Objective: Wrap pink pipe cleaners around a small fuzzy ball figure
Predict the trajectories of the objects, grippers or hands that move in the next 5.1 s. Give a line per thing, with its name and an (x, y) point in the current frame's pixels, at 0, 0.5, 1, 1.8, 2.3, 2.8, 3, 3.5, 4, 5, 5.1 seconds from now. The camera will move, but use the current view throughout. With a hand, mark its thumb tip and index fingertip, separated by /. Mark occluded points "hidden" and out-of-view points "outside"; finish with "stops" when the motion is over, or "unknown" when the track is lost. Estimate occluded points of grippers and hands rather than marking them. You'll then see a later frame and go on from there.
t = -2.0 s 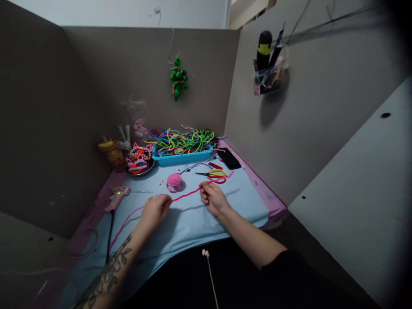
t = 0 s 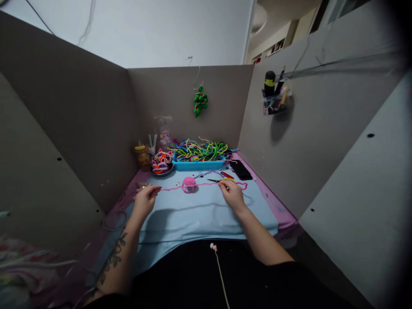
long pink pipe cleaner: (203, 185) (203, 184) (203, 185) (216, 186) (221, 193) (236, 205) (239, 206) (241, 206) (245, 208) (242, 204) (242, 204)
left hand: (159, 190)/(161, 189) (160, 189)/(158, 191) (153, 186)/(147, 181) (154, 189)/(146, 186) (176, 190)/(168, 187) (187, 194)/(181, 190) (189, 197)/(187, 198) (190, 199)/(190, 202) (185, 193)/(184, 188) (182, 188)/(176, 182) (181, 188)/(176, 184)
right hand: (221, 183)/(218, 185) (220, 183)/(217, 185) (218, 185)/(215, 187) (220, 187)/(217, 188) (225, 187)/(223, 177) (192, 195)/(189, 195) (194, 195)/(191, 196) (193, 199)/(191, 201) (201, 190)/(200, 192) (196, 192)/(194, 194) (198, 190)/(195, 192)

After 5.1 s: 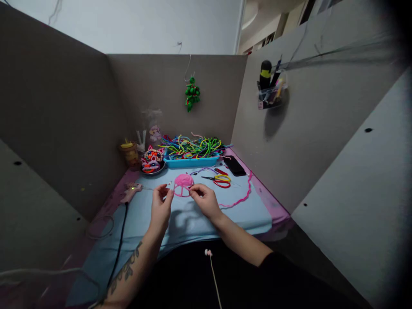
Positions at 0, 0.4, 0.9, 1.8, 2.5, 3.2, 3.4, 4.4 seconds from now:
pink fuzzy ball frame: (183, 185) (183, 188) (178, 193) (185, 193) (183, 192) (178, 197) (171, 214) (184, 190)
left hand: (173, 189)/(167, 185) (174, 191)/(168, 189) (174, 191)/(169, 187) (173, 192)/(168, 188) (178, 196)/(177, 186) (168, 195)/(167, 189) (161, 204)/(160, 201) (189, 206)/(181, 185)
right hand: (191, 191)/(188, 193) (191, 192)/(188, 194) (189, 197)/(186, 199) (190, 194)/(190, 194) (187, 198)/(187, 199) (199, 189)/(199, 189) (199, 190)/(199, 190) (186, 197)/(186, 198)

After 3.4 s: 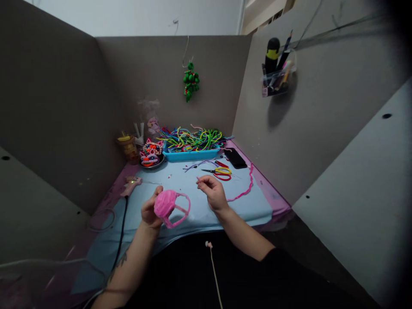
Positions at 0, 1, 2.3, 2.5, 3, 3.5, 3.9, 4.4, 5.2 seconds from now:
long pink pipe cleaner: (241, 195) (237, 198) stops
pink fuzzy ball frame: (170, 207) (183, 183) (183, 179) (183, 179) (181, 183) (180, 184) (183, 186) (181, 185) (183, 188)
left hand: (159, 197)/(159, 194) (189, 199)/(181, 178) (174, 188)/(169, 182) (174, 188)/(167, 182) (180, 190)/(173, 183) (180, 191)/(178, 181) (183, 193)/(180, 180) (185, 193)/(175, 179) (187, 195)/(170, 175)
right hand: (198, 183)/(198, 183) (186, 190)/(186, 191) (189, 189)/(191, 191) (191, 187)/(193, 190) (188, 193)/(187, 196) stops

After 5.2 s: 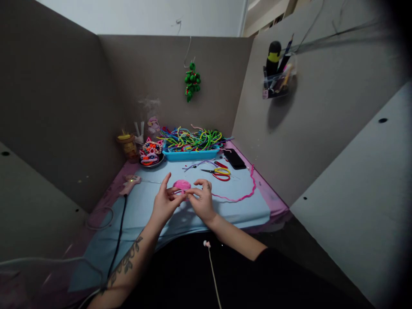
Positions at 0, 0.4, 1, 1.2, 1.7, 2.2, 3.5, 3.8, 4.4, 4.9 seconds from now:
left hand: (186, 194)/(169, 174) (185, 193)/(170, 176) (181, 194)/(175, 179) (181, 194)/(174, 177) (181, 196)/(181, 184) (182, 197)/(180, 183) (187, 193)/(179, 190) (185, 194)/(179, 192) (182, 194)/(164, 187) (180, 190)/(169, 183)

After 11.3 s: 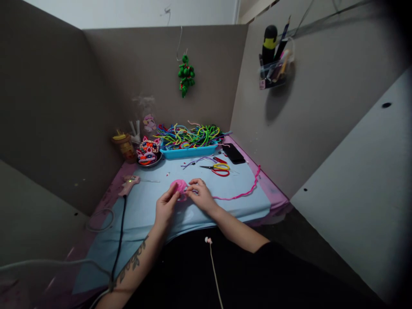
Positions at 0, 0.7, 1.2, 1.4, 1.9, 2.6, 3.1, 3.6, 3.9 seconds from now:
long pink pipe cleaner: (236, 197) (232, 195) (215, 192) (210, 185) (214, 148) (225, 171) (234, 181) (227, 188) (207, 181)
pink fuzzy ball frame: (180, 188) (175, 189) (164, 184) (158, 183) (177, 184) (177, 183) (179, 187) (176, 187) (169, 185)
left hand: (180, 192)/(176, 184) (177, 190)/(173, 185) (162, 185)/(158, 180) (155, 183)/(150, 179) (172, 186)/(168, 181) (172, 186)/(168, 182) (174, 187)/(171, 183) (171, 185)/(167, 182) (170, 186)/(167, 182)
right hand: (187, 192)/(186, 193) (194, 188)/(192, 185) (250, 181)/(241, 181) (247, 180)/(242, 181) (222, 165)/(225, 167) (198, 174)/(203, 174) (191, 182)/(196, 181) (187, 187)/(189, 189) (179, 201)/(177, 191)

